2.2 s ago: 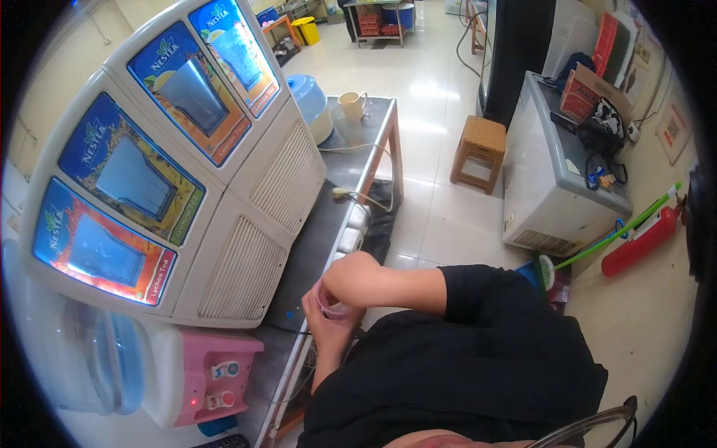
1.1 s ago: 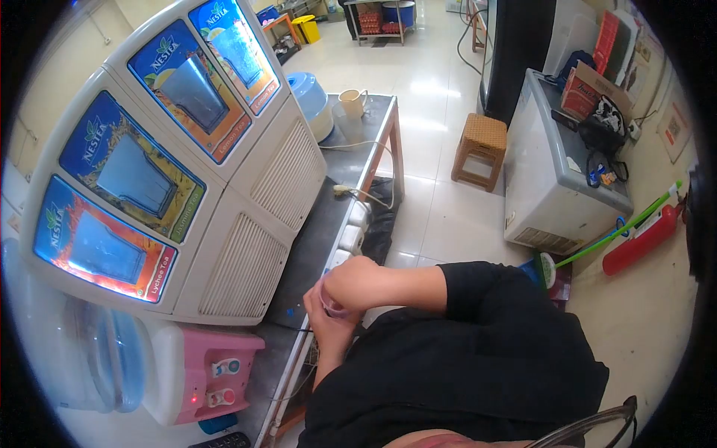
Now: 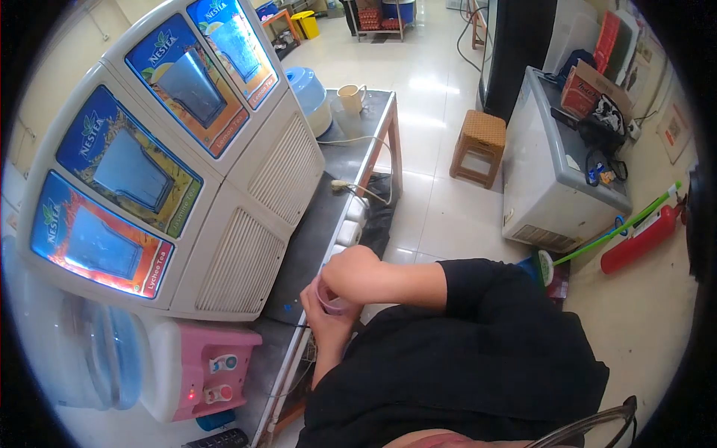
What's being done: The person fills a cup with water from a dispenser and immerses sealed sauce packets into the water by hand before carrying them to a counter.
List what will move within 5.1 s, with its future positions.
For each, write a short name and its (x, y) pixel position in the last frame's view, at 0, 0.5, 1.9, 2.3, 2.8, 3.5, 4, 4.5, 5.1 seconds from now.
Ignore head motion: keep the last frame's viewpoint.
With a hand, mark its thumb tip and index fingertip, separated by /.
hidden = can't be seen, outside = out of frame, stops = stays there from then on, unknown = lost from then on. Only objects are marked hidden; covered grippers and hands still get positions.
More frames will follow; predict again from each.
pink translucent plastic cup: (330, 299) (327, 297) (332, 297) (332, 296) (331, 296) (329, 295) (320, 289) (319, 284) (317, 283)
clear packets of brown sauce: hidden (330, 297) (326, 280) (320, 273) (320, 287) (321, 303) (320, 291) (319, 286) (319, 280)
left hand: (363, 297)/(320, 273) (359, 297)/(318, 275) (353, 301)/(308, 277) (354, 307)/(306, 280) (353, 307)/(307, 279) (352, 305)/(308, 278) (343, 297)/(308, 274) (344, 293)/(309, 269) (345, 288)/(307, 266)
right hand: (341, 290)/(342, 281) (331, 288)/(336, 279) (329, 281)/(320, 274) (324, 278)/(316, 263) (320, 274)/(317, 272) (343, 297)/(332, 295) (340, 292)/(340, 289) (341, 289)/(339, 289) (329, 278)/(328, 275)

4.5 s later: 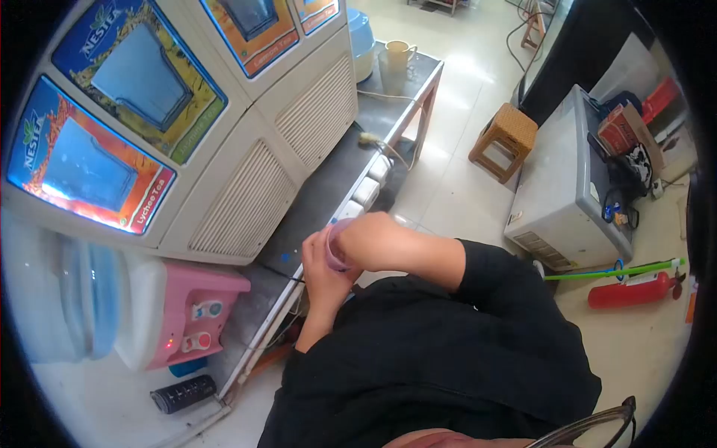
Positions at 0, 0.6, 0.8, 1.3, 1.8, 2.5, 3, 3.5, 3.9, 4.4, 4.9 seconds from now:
pink translucent plastic cup: (337, 245) (337, 245) (344, 225) (395, 132) (421, 77) (407, 81) (349, 135) (327, 170) stops
clear packets of brown sauce: (338, 248) (340, 241) (345, 225) (387, 146) hidden hidden hidden hidden hidden hidden hidden
left hand: (361, 261)/(331, 227) (364, 256)/(329, 223) (368, 239)/(334, 207) (407, 161)/(381, 127) (433, 107)/(404, 79) (420, 109)/(390, 90) (369, 157)/(335, 143) (351, 179)/(314, 168) (345, 179)/(306, 168) (340, 184)/(313, 169) (337, 183)/(313, 168)
right hand: (360, 256)/(358, 255) (353, 241)/(351, 238) (359, 226)/(362, 224) (402, 147)/(402, 143) (427, 91)/(425, 91) (404, 106)/(403, 106) (353, 156)/(353, 155) (322, 177)/(325, 177) (320, 180)/(324, 179) stops

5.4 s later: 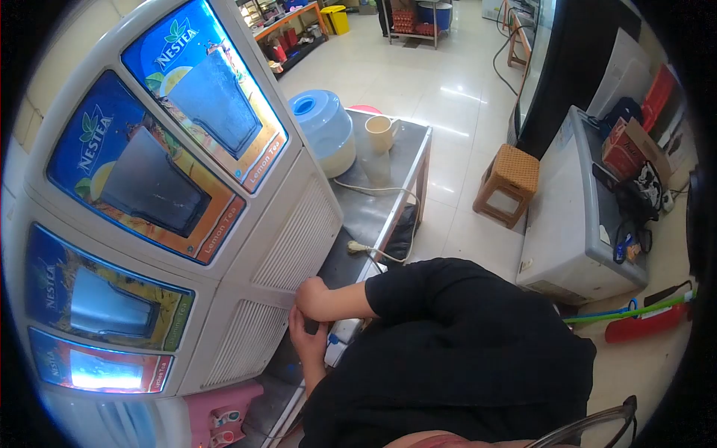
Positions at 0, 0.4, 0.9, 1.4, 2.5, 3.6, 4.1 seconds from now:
left hand: (326, 318)/(301, 304) (325, 318)/(302, 305) (321, 314)/(301, 305) (319, 310)/(308, 300) (316, 309)/(308, 303) (306, 304)/(296, 298) (317, 322)/(295, 307)

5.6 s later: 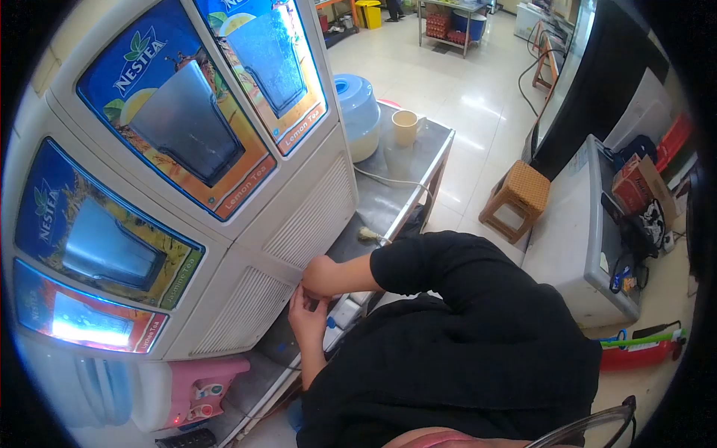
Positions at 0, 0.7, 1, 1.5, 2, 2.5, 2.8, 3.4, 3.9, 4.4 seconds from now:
clear packets of brown sauce: (310, 301) (310, 301) (310, 301) (309, 301) (308, 301) (308, 300) (307, 300) (308, 300) (320, 273) (303, 265)
left hand: (328, 296)/(303, 284) (328, 295)/(304, 284) (327, 297)/(303, 284) (326, 297)/(302, 285) (327, 298)/(302, 284) (326, 297)/(304, 284) (325, 297)/(304, 284) (326, 296)/(305, 282) (321, 293)/(287, 278) (301, 269)/(294, 262)
right hand: (318, 293)/(316, 288) (319, 292)/(318, 286) (320, 293)/(319, 287) (317, 293)/(316, 288) (317, 294)/(317, 288) (320, 294)/(320, 289) (318, 293)/(318, 287) (322, 294)/(319, 287) (329, 279)/(326, 264) (316, 258)/(314, 251)

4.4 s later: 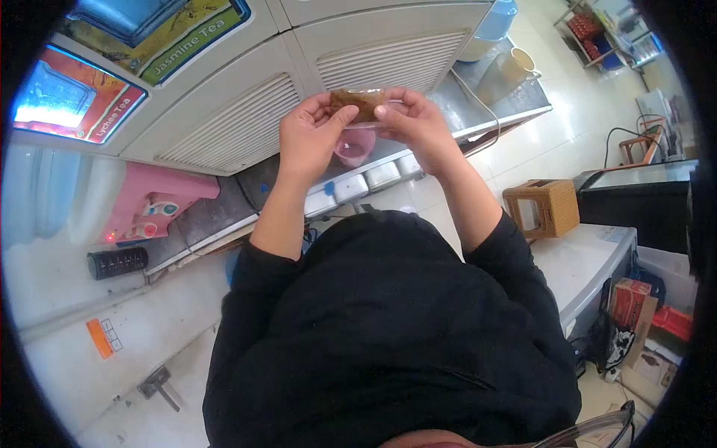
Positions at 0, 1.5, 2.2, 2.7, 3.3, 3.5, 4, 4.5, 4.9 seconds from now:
clear packets of brown sauce: (357, 106) (350, 136) hidden hidden hidden hidden (347, 145) (347, 148) hidden
left hand: (352, 109)/(347, 98) (360, 169)/(325, 119) (314, 155)/(313, 146) (328, 235)/(323, 229) (351, 225)/(349, 214) (372, 185)/(390, 163) unknown
right hand: (380, 107)/(379, 99) (368, 140)/(361, 134) (349, 150)/(350, 145) (357, 147)/(351, 143) (342, 144)/(344, 136) (348, 144)/(352, 136) (355, 149)/(367, 132) (351, 149)/(357, 135) (353, 145)/(356, 142)

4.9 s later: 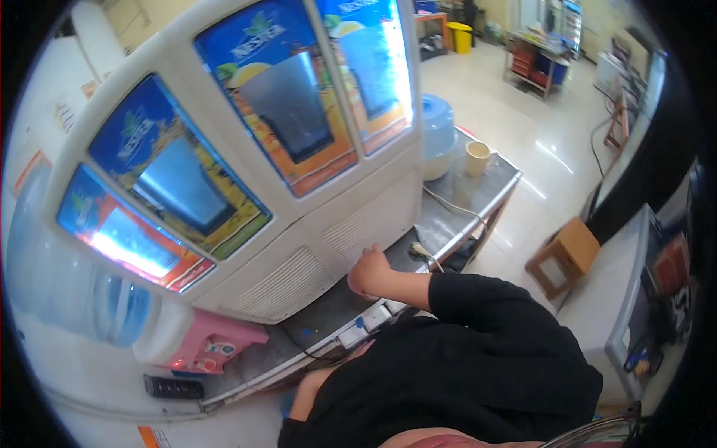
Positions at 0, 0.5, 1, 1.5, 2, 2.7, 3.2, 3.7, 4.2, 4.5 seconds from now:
clear packets of brown sauce: hidden hidden hidden hidden (358, 280) (351, 257) (346, 255) (349, 256) (341, 261) (345, 271)
left hand: (355, 358)/(358, 341) (353, 368)/(352, 360) (354, 367)/(354, 363) (337, 345)/(339, 336) (328, 308)/(328, 298) (351, 258)/(349, 252) (353, 263)/(334, 240) (348, 271)/(324, 240) (335, 269)/(309, 241) (337, 277)/(317, 248)
right hand: (366, 284)/(367, 281) (368, 280)/(366, 275) (362, 274)/(363, 269) (366, 283)/(366, 271) (362, 276)/(366, 269) (369, 249)/(367, 243) (361, 245)/(358, 241) (360, 262)/(358, 248) (362, 270)/(357, 255) (372, 253)/(360, 251)

